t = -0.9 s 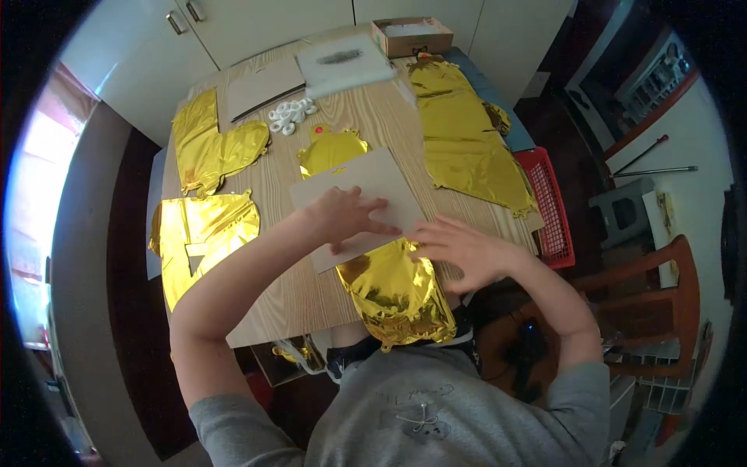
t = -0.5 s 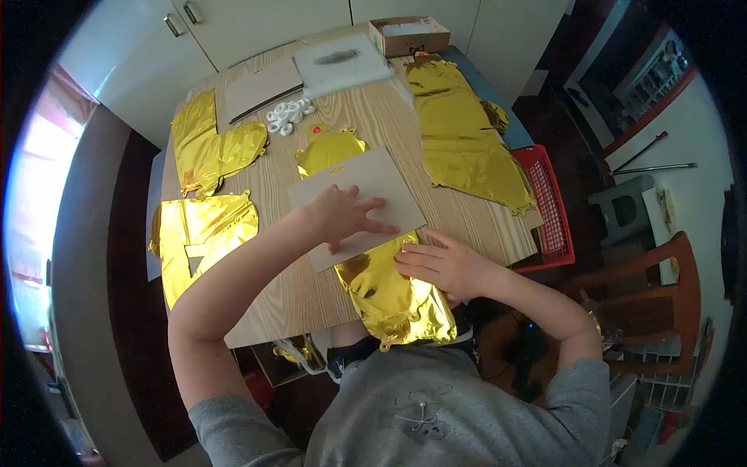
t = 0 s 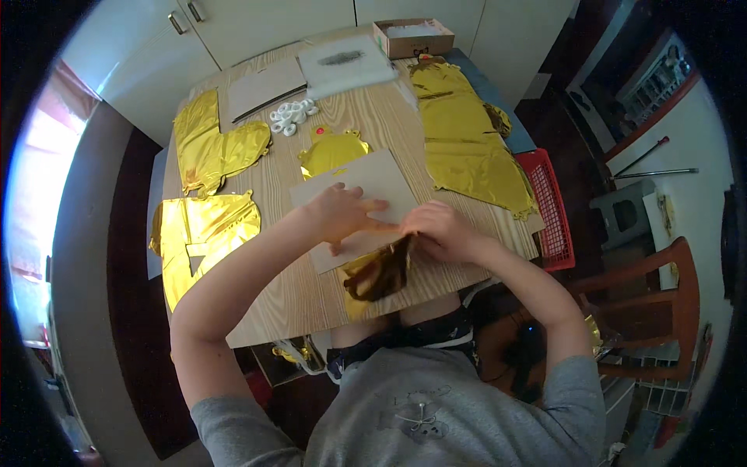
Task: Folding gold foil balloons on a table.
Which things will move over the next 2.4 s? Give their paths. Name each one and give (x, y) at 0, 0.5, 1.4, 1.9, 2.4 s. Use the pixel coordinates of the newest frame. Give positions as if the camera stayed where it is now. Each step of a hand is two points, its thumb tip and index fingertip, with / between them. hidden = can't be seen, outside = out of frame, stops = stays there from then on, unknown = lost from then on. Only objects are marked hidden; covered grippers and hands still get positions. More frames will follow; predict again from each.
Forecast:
long gold foil balloon with red stickers: (373, 262) (355, 206) (354, 248) stops
grey cardboard sheet: (358, 208) (354, 206) (357, 252) stops
left hand: (333, 251)/(389, 227) (358, 194)/(376, 187) (337, 323)/(334, 290) (349, 303)/(336, 293) (348, 298)/(336, 292)
right hand: (414, 240)/(408, 232) (396, 209)/(404, 205) (401, 265)/(411, 256) (401, 280)/(409, 248) (407, 289)/(408, 239)

